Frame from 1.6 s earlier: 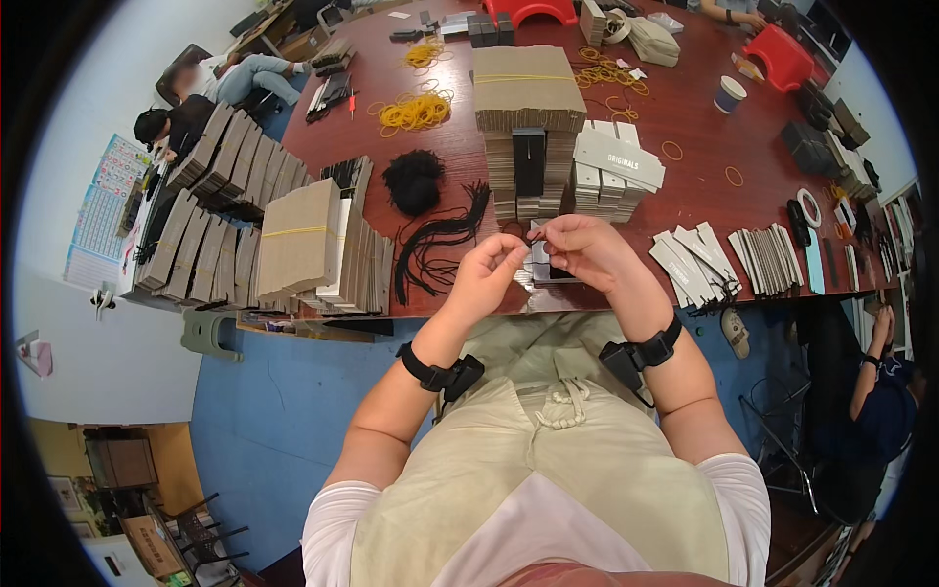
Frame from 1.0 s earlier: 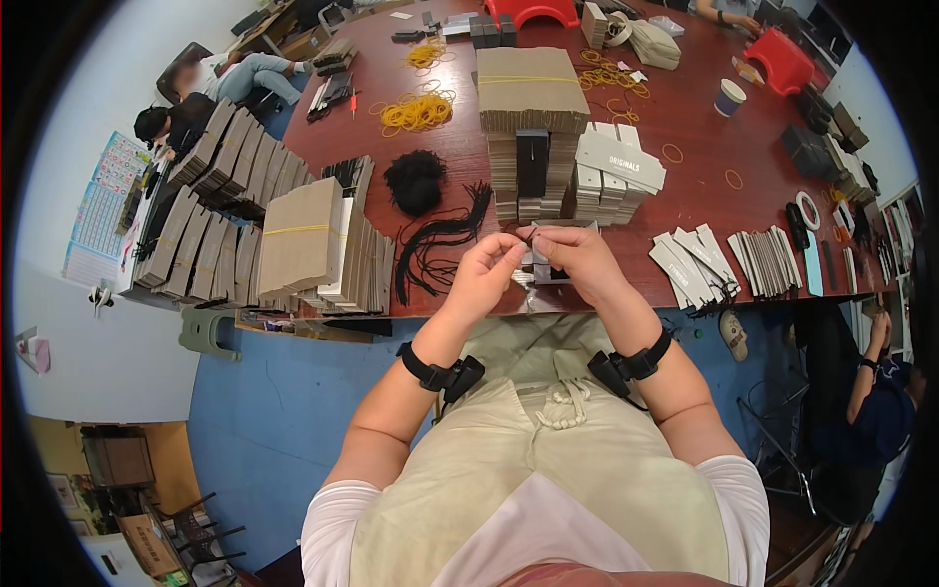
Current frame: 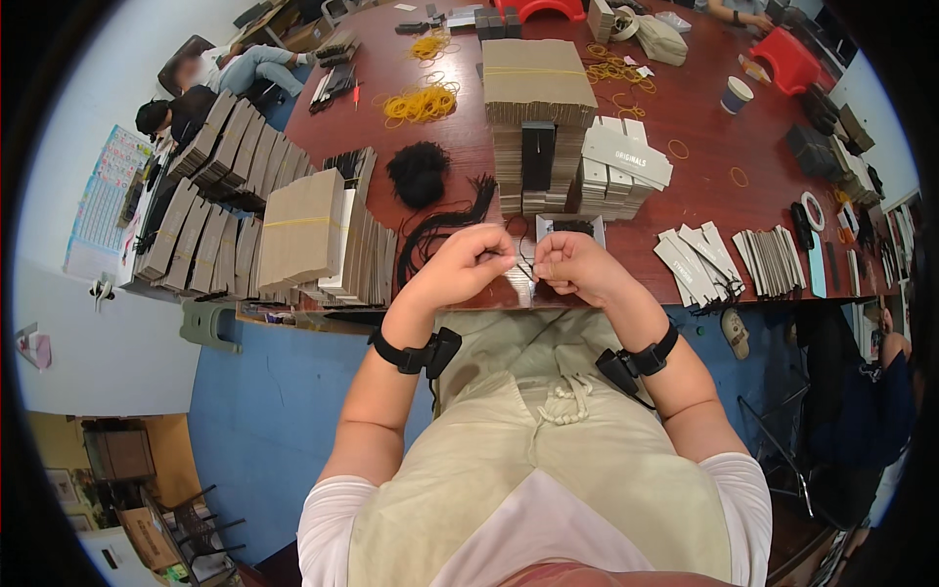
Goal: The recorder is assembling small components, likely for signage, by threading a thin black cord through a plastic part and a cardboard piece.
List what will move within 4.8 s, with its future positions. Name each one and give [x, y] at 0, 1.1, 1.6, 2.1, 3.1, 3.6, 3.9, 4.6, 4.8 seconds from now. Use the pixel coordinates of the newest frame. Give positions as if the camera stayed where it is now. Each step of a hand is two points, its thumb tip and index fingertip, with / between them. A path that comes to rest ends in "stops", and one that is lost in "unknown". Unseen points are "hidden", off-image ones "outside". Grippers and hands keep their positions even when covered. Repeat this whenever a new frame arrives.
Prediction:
thin black cord: [525, 266] [529, 254] [532, 243] [536, 244] [533, 246] [529, 259] [528, 258] [532, 262] [528, 267]
left hand: [510, 266]/[507, 263] [522, 248]/[521, 245] [526, 257]/[527, 247] [519, 251]/[523, 250] [519, 250]/[522, 248] [513, 258]/[518, 256] [514, 263]/[519, 259] [518, 265]/[515, 276] [515, 258]/[510, 273]
right hand: [536, 267]/[538, 261] [538, 246]/[541, 249] [542, 242]/[550, 242] [542, 252]/[550, 250] [546, 245]/[551, 241] [542, 258]/[539, 253] [538, 258]/[536, 257] [546, 253]/[546, 250] [556, 262]/[555, 252]

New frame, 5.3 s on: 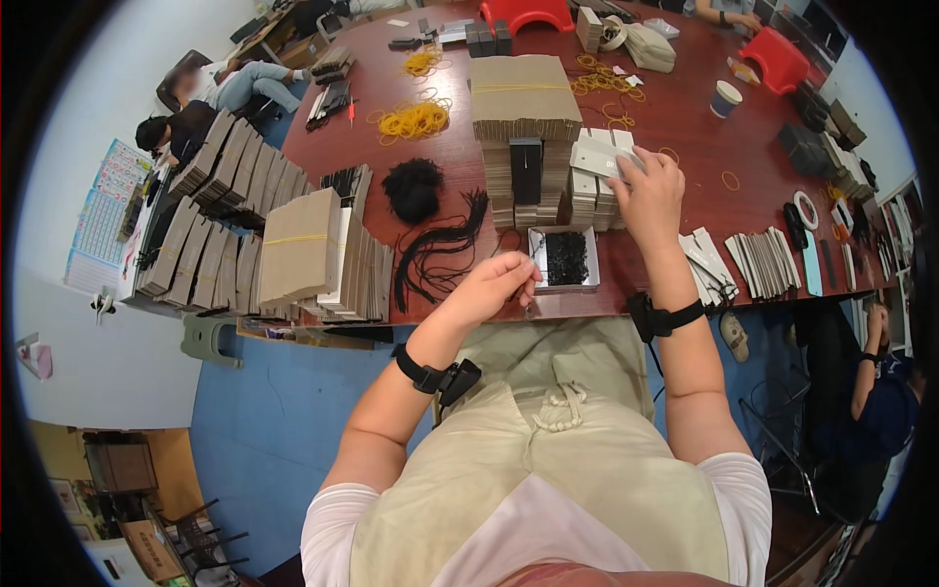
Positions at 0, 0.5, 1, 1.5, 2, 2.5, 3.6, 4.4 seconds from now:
thin black cord: [534, 257] [529, 258] [533, 207] [514, 189] [511, 194] [514, 210] [510, 220] [556, 174]
white cardboard tag: [607, 161] [604, 160] [542, 186] [521, 172] [535, 184] [506, 217] [522, 223] [533, 216]
left hand: [529, 263]/[535, 284] [520, 257]/[531, 271] [518, 211]/[533, 223] [506, 198]/[518, 217] [502, 207]/[513, 221] [501, 217]/[513, 226] [496, 241]/[506, 248] [443, 219]/[450, 212]
right hand: [618, 181]/[626, 162] [630, 172]/[634, 161] [547, 199]/[551, 191] [520, 182]/[547, 162] [534, 196]/[551, 191] [522, 197]/[524, 188] [534, 172]/[530, 179] [592, 168]/[589, 144]

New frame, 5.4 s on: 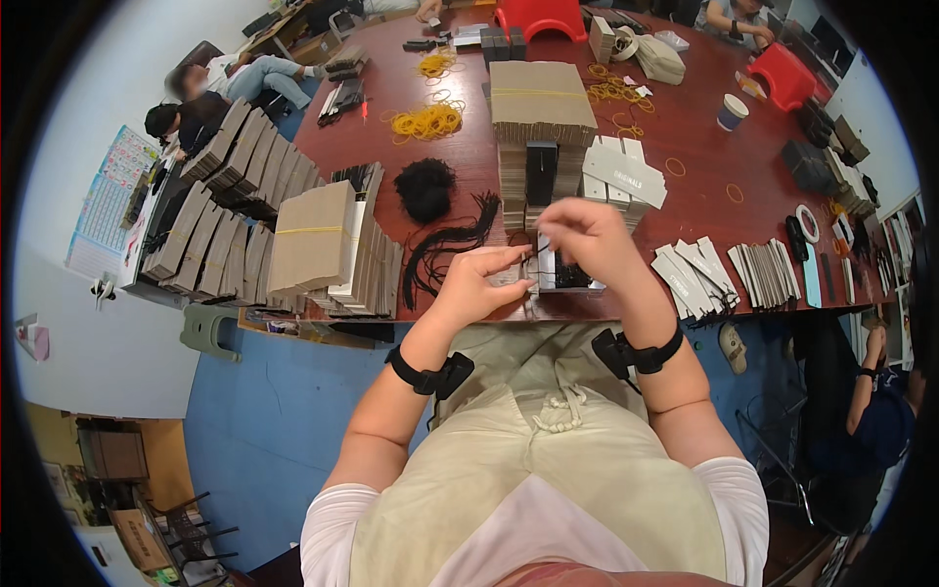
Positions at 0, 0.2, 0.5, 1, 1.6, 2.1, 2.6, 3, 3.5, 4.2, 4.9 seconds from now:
white cardboard tag: [506, 273] [506, 275] [503, 276] [574, 262] [745, 272] hidden hidden hidden hidden hidden hidden
thin black cord: hidden hidden hidden hidden hidden [540, 251] [502, 245] [528, 245] [531, 236] [524, 253] [524, 254]
left hand: [525, 284]/[526, 251] [524, 287]/[524, 254] [522, 288]/[523, 257] [544, 270]/[544, 228] [535, 265]/[531, 257] [536, 263]/[533, 261] [416, 227]/[425, 233] [519, 275]/[529, 262] [514, 237]/[525, 232] [518, 258]/[520, 261] [520, 259]/[521, 262]
right hand: [545, 226]/[543, 227] [561, 231]/[550, 230] [541, 257]/[553, 273] [615, 262]/[616, 272] [744, 282]/[753, 282] [575, 234]/[564, 235] [600, 234]/[587, 234] [538, 246]/[524, 239] [537, 239]/[528, 235] [560, 253]/[558, 247] [576, 246]/[573, 243]

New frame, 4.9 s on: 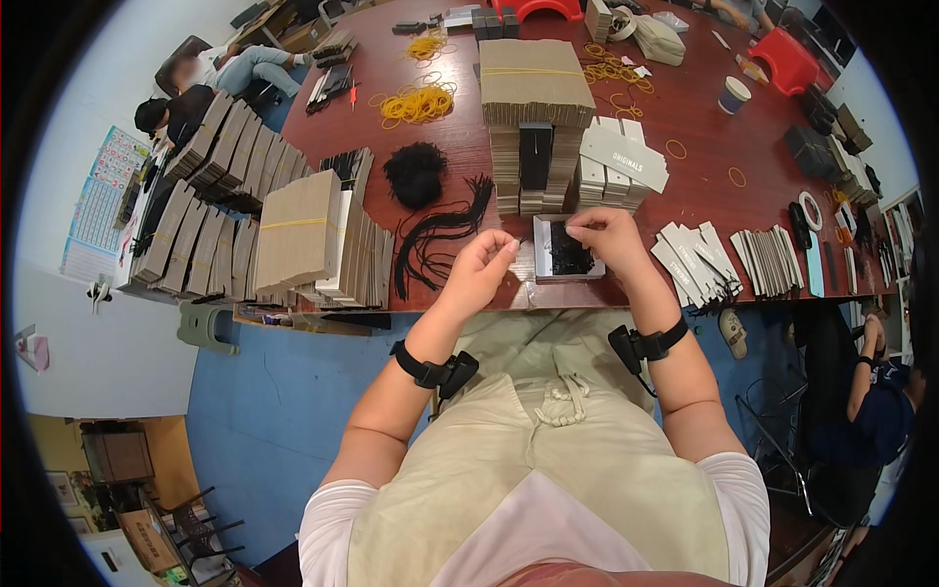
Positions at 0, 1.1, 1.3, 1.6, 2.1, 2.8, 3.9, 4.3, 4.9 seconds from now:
thin black cord: [519, 241] [528, 244] [527, 244] [528, 241] [530, 263] [532, 252] [534, 242] stops
small black plastic fastener: [566, 230] [538, 238] [532, 238] [533, 231] hidden hidden [531, 246] stops
left hand: [514, 247]/[516, 249] [522, 248]/[523, 248] [520, 248]/[522, 249] [520, 246]/[523, 249] [519, 265]/[515, 268] [526, 249]/[528, 248] [521, 259]/[521, 254] [518, 243]/[521, 241] [512, 236]/[517, 239]
right hand: [573, 232]/[571, 229] [551, 237]/[542, 234] [543, 237]/[530, 235] [537, 245]/[528, 231] [551, 248]/[550, 246] [538, 249]/[541, 248] [542, 244]/[554, 245] [538, 249]/[549, 246] [553, 232]/[555, 229]

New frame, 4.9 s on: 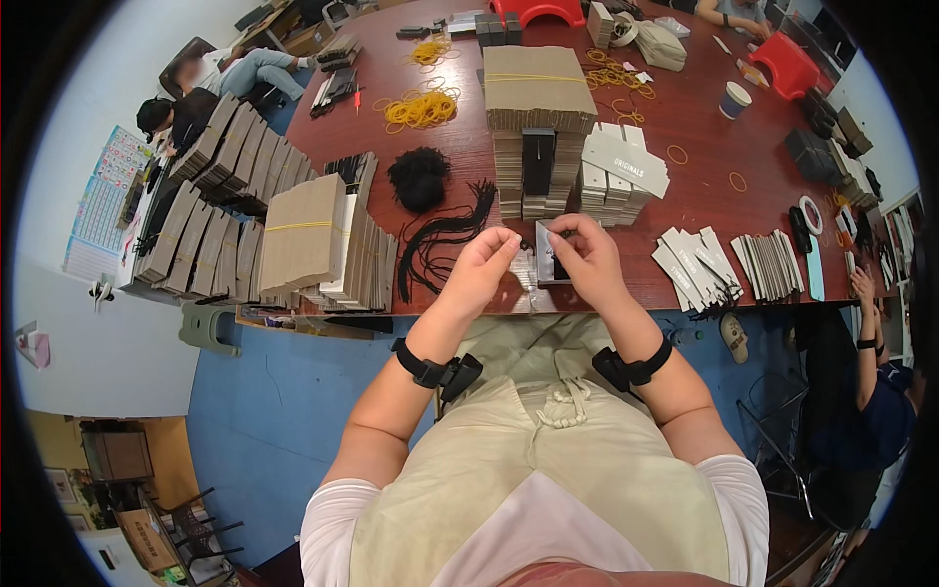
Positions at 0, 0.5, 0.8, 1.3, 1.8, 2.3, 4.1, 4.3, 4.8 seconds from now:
thin black cord: [534, 239] [530, 257] [530, 258] [538, 264] [538, 268] [511, 251] [518, 172] [517, 182] [519, 194]
white cardboard tag: [628, 164] [628, 164] [628, 164] [628, 164] [618, 156] [620, 155] [536, 160] [552, 160] [553, 173]
left hand: [514, 241]/[519, 244] [520, 249]/[524, 254] [522, 250]/[526, 257] [521, 267]/[515, 278] [534, 259]/[538, 265] [512, 245]/[510, 231] [509, 186]/[504, 179] [506, 196]/[504, 198] [507, 211]/[507, 214]
right hand: [555, 236]/[557, 233] [537, 257]/[537, 254] [540, 260]/[538, 258] [554, 263]/[554, 260] [617, 178]/[627, 161] [631, 174]/[640, 167] [530, 175]/[555, 153] [553, 170]/[573, 159] [568, 183]/[588, 187]

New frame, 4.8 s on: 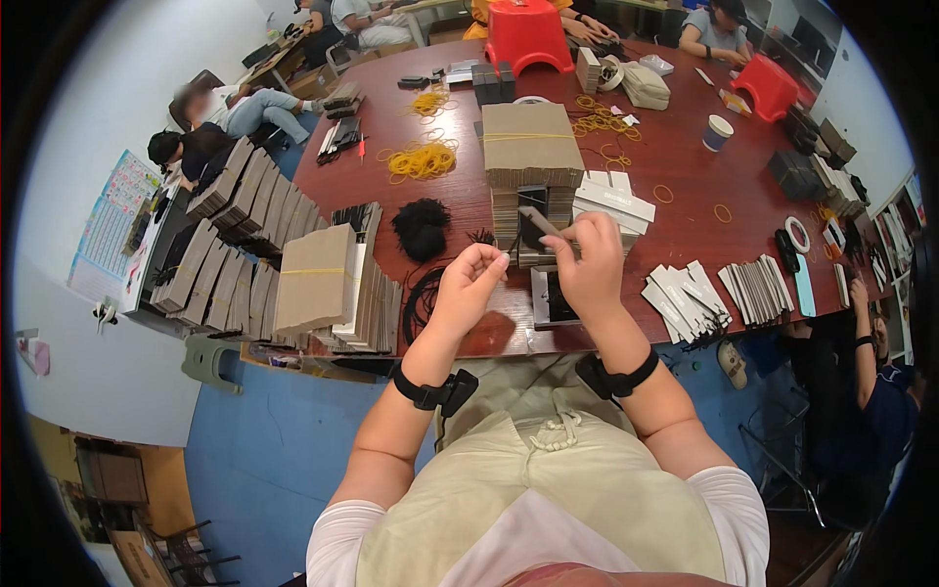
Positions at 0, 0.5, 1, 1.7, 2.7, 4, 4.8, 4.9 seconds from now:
thin black cord: [515, 244] [518, 255] [509, 264] [520, 266] [523, 303] hidden hidden hidden
white cardboard tag: [544, 225] [531, 244] [526, 249] [504, 295] [499, 316] hidden hidden hidden
left hand: [504, 259]/[505, 262] [510, 277]/[515, 280] [490, 282]/[489, 281] [508, 299]/[508, 259] [515, 326]/[516, 296] [520, 296]/[519, 291] [427, 281]/[439, 264] [429, 286]/[441, 272]
right hand: [559, 232]/[577, 234] [526, 226]/[523, 232] [572, 212]/[550, 206] [524, 263]/[516, 255] [524, 294]/[538, 311] [537, 324]/[529, 268] [632, 252]/[621, 233] [628, 252]/[618, 237]

